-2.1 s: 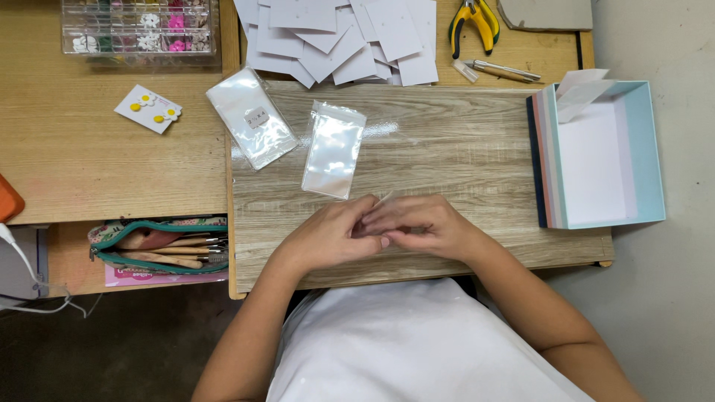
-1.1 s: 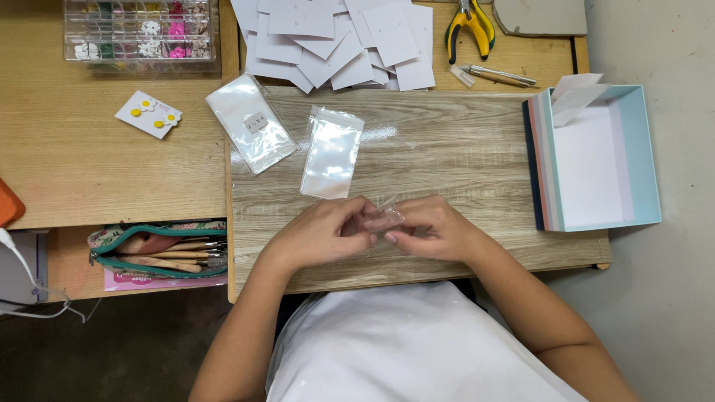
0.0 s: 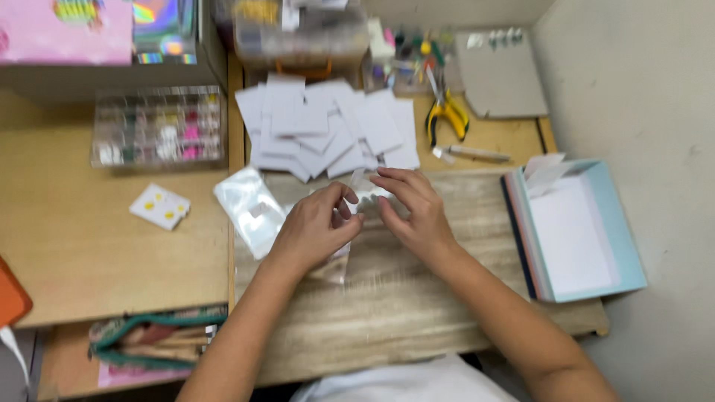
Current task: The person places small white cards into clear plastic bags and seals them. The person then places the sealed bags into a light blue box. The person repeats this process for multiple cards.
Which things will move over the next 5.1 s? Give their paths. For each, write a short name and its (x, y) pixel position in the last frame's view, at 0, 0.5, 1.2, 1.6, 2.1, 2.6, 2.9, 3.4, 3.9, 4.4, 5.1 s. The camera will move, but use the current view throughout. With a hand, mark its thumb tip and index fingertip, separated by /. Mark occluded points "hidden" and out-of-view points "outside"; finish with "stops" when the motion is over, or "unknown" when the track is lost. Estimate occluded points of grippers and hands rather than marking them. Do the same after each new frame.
clear plastic bag: (353, 194) (374, 119) (373, 119) (370, 171) (359, 261) (348, 289) (347, 294) (372, 322) (377, 325) (378, 324) (360, 308)
white card with printed front: hidden hidden (389, 109) (401, 163) (400, 252) (390, 284) (382, 282) (384, 287) (387, 281) (390, 281) (400, 277)
left hand: (361, 220)/(352, 204) (386, 139)/(375, 129) (385, 138)/(374, 128) (379, 195)/(370, 177) (375, 273)/(363, 257) (358, 308)/(347, 283) (360, 315)/(352, 284) (372, 343)/(376, 311) (373, 347)/(385, 317) (374, 345)/(387, 310) (366, 328)/(368, 292)
right hand: (379, 198)/(373, 180) (373, 129)/(381, 92) (376, 121)/(389, 89) (391, 181)/(401, 142) (416, 255)/(391, 226) (388, 305)/(379, 263) (386, 306)/(380, 257) (380, 312)/(378, 256) (389, 301)/(386, 248) (387, 303)/(384, 249) (392, 271)/(405, 241)

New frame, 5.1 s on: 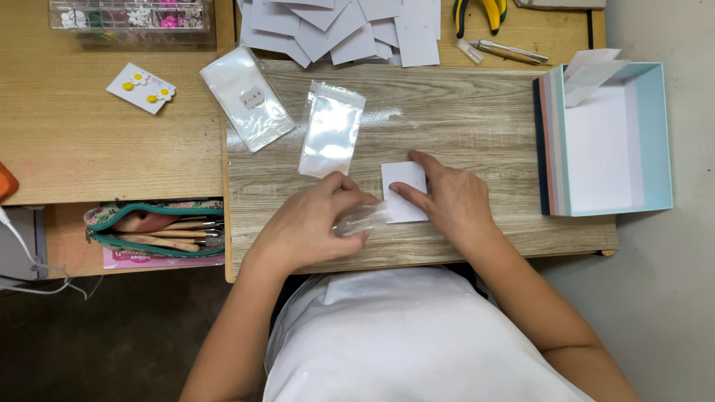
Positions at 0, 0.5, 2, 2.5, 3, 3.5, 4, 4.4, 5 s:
clear plastic bag: (360, 219) (350, 184) (373, 196) (383, 193) (383, 191) (377, 197) (378, 191) (370, 184) (354, 188)
white card with printed front: (404, 192) (402, 196) (394, 205) stops
left hand: (364, 238)/(369, 204) (360, 206)/(363, 195) (376, 220)/(357, 165) (375, 195)/(374, 150) (368, 193)/(369, 152) (385, 202)/(380, 157) (389, 204)/(377, 160) (377, 199)/(365, 159) (359, 199)/(348, 161)
right hand: (396, 185)/(413, 156) (435, 212)/(385, 179) (384, 194)/(383, 187) (397, 171)/(389, 171) (402, 174)/(389, 168) (392, 189)/(387, 177) (389, 194)/(387, 175) (403, 174)/(401, 160) (403, 227)/(387, 173)

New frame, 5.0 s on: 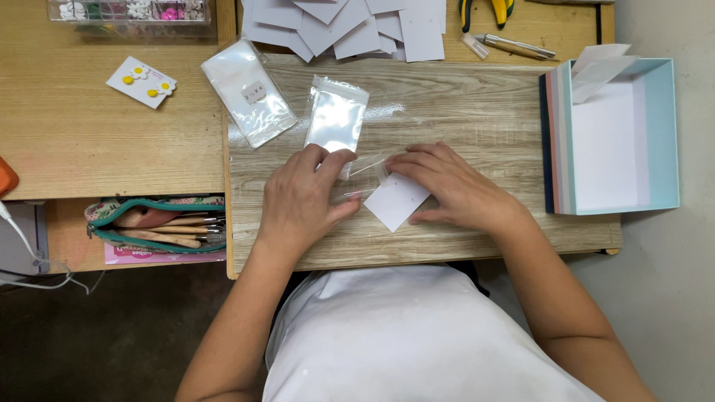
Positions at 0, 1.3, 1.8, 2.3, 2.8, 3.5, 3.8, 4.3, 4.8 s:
white card with printed front: (398, 199) (414, 191) (436, 183) (429, 182) (428, 182) (429, 180) (429, 179) (425, 178) (417, 182)
left hand: (362, 195)/(351, 157) (358, 192)/(350, 152) (369, 199)/(364, 158) (373, 200)/(368, 161) (373, 202)/(371, 164) (372, 201)/(373, 163) (370, 202)/(373, 163) (376, 203)/(373, 161) (381, 198)/(375, 159)
right hand: (406, 224)/(391, 169) (409, 218)/(407, 169) (428, 205)/(423, 157) (421, 203)/(417, 161) (420, 204)/(417, 160) (418, 198)/(417, 163) (418, 196)/(415, 161) (415, 195)/(414, 161) (407, 203)/(408, 160)

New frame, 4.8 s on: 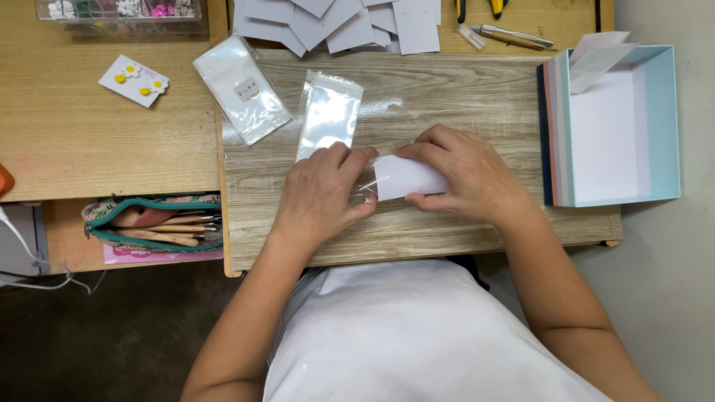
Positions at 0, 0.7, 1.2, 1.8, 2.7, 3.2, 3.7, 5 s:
white card with printed front: (411, 176) (406, 176) (396, 167) (398, 170) (401, 170) (402, 170) (394, 167) (390, 170)
left hand: (376, 194)/(370, 155) (387, 204)/(378, 150) (387, 198)/(367, 146) (389, 203)/(372, 146) (395, 201)/(381, 142) (397, 201)/(383, 143) (392, 197)/(375, 139) (392, 197)/(376, 139)
right hand: (403, 198)/(403, 155) (399, 198)/(395, 153) (421, 162)/(420, 135) (417, 167)/(417, 149) (402, 170)/(406, 137) (399, 173)/(400, 148) (403, 189)/(406, 121) (396, 191)/(396, 170)

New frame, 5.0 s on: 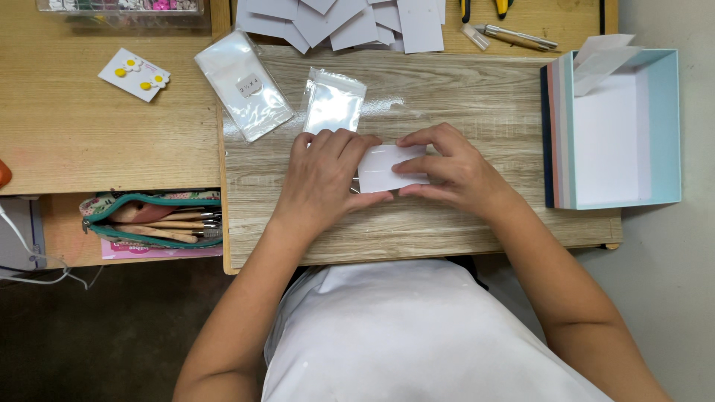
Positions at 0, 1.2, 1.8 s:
clear plastic bag: (368, 172) (382, 179) (375, 185)
white card with printed front: (392, 169) (397, 178) (391, 183)
left hand: (394, 196)/(378, 137) (401, 205)/(387, 150) (391, 211)/(381, 159)
right hand: (398, 190)/(398, 169) (404, 200)/(412, 181) (400, 209)/(409, 188)

